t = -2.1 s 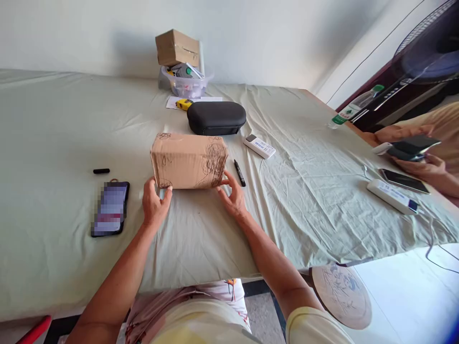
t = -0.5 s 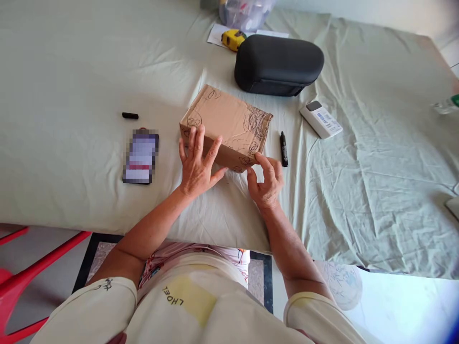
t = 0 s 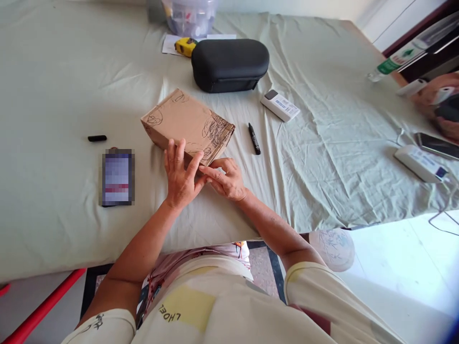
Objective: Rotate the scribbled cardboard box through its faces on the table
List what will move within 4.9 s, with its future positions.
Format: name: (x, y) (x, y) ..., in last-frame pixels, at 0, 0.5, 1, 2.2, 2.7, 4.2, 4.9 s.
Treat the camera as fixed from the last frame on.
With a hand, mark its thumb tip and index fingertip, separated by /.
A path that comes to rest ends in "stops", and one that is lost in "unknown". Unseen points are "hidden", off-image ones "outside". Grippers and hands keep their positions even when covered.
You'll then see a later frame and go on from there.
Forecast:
scribbled cardboard box: (188, 127) (195, 130) (195, 129) (207, 132) (205, 130) (207, 132) (211, 131)
left hand: (210, 173)/(199, 152) (194, 168)/(198, 157) (180, 158)/(172, 142) (185, 161)/(189, 150) (184, 160)/(162, 138) (179, 158)/(172, 156) (181, 156)/(173, 158)
right hand: (205, 178)/(195, 167) (234, 151)/(231, 135) (215, 170)/(212, 165) (237, 152)/(245, 129) (231, 157)/(233, 143) (247, 149)/(243, 151) (237, 152)/(239, 149)

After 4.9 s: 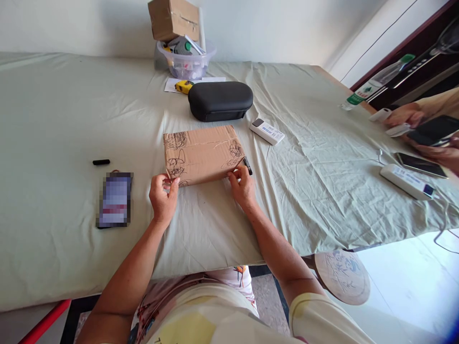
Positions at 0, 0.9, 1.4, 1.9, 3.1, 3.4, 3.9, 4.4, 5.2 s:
scribbled cardboard box: (204, 155) (198, 154) (197, 155) (198, 154) (200, 158) (199, 156) (195, 151) (190, 149) (200, 147)
left hand: (176, 177)/(169, 180) (195, 181)/(162, 169) (193, 179)/(159, 167) (187, 180)/(160, 166) (183, 178)/(158, 161) (186, 181)/(159, 161) (206, 192)/(194, 170) (202, 189)/(193, 169) (191, 186)/(198, 174)
right hand: (229, 173)/(230, 171) (206, 179)/(237, 156) (217, 175)/(234, 156) (232, 172)/(233, 159) (223, 179)/(237, 154) (225, 179)/(235, 156) (217, 182)/(229, 160) (211, 191)/(208, 178) (230, 176)/(234, 155)

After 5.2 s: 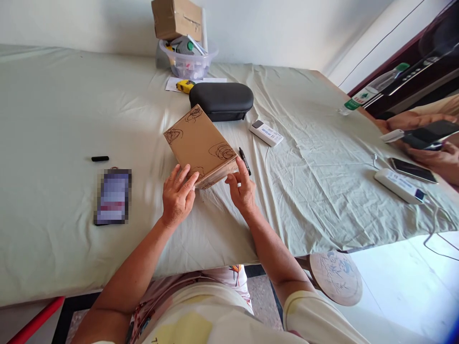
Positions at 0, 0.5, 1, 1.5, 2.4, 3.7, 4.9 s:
scribbled cardboard box: (200, 146) (200, 147) (190, 145) (187, 145) (201, 155) (200, 158) (194, 159)
left hand: (190, 185)/(198, 173) (185, 186)/(190, 173) (171, 184)/(173, 174) (176, 178)/(165, 164) (198, 191)/(193, 177) (180, 185)/(175, 169) (173, 177)/(159, 166)
right hand: (229, 176)/(234, 155) (225, 176)/(234, 154) (217, 181)/(226, 158) (206, 194)/(204, 173) (201, 205)/(202, 187) (226, 176)/(233, 156) (231, 175)/(231, 177)

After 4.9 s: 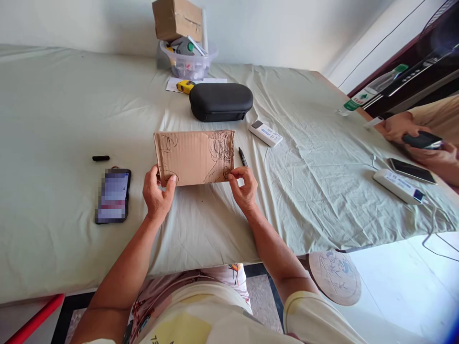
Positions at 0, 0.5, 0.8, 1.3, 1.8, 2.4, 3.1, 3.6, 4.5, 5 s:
left hand: (173, 175)/(159, 165) (175, 178)/(163, 164) (169, 175)/(165, 166) (194, 186)/(194, 171) (194, 186)/(200, 171) (201, 191)/(182, 165) (196, 188)/(194, 174) (184, 182)/(187, 172) (192, 186)/(194, 172) (187, 185)/(193, 174)
right hand: (230, 174)/(231, 176) (235, 172)/(233, 170) (235, 171)/(232, 166) (220, 178)/(219, 162) (215, 179)/(210, 168) (212, 190)/(211, 174) (226, 173)/(225, 159) (221, 176)/(221, 177) (201, 198)/(196, 179) (218, 179)/(222, 158)

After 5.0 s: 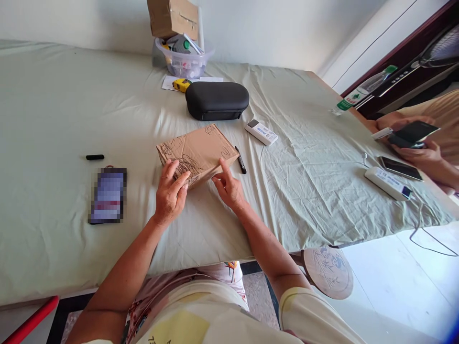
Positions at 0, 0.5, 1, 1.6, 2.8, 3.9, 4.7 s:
scribbled cardboard box: (197, 156) (196, 154) (194, 154) (192, 155) (195, 161) (201, 163) (190, 161)
left hand: (184, 184)/(190, 173) (179, 180)/(182, 169) (177, 181)/(171, 163) (172, 179)/(164, 161) (167, 177)/(143, 154) (188, 186)/(165, 182) (177, 178)/(160, 159)
right hand: (215, 178)/(218, 157) (221, 175)/(237, 152) (221, 176)/(222, 168) (216, 176)/(221, 181) (223, 180)/(231, 150) (219, 176)/(241, 155) (218, 182)/(236, 152)

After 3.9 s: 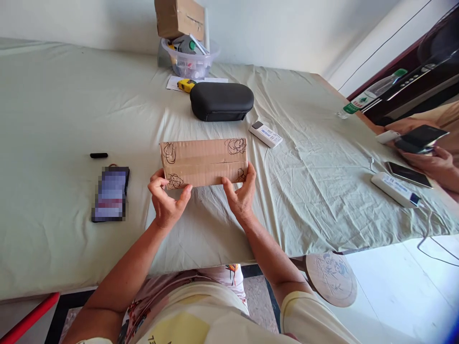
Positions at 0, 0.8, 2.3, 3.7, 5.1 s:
scribbled cardboard box: (204, 163) (193, 162) (201, 158) (203, 153) (203, 152)
black marker pen: (244, 162) (244, 162) (244, 162) (244, 162) (190, 187)
left hand: (190, 187)/(167, 182) (179, 178)/(163, 159) (178, 176)/(166, 168) (179, 171)/(170, 157) (185, 175)/(168, 155)
right hand: (222, 177)/(244, 157) (221, 183)/(240, 154) (234, 170)/(232, 166) (246, 166)/(242, 154) (193, 197)/(186, 193)

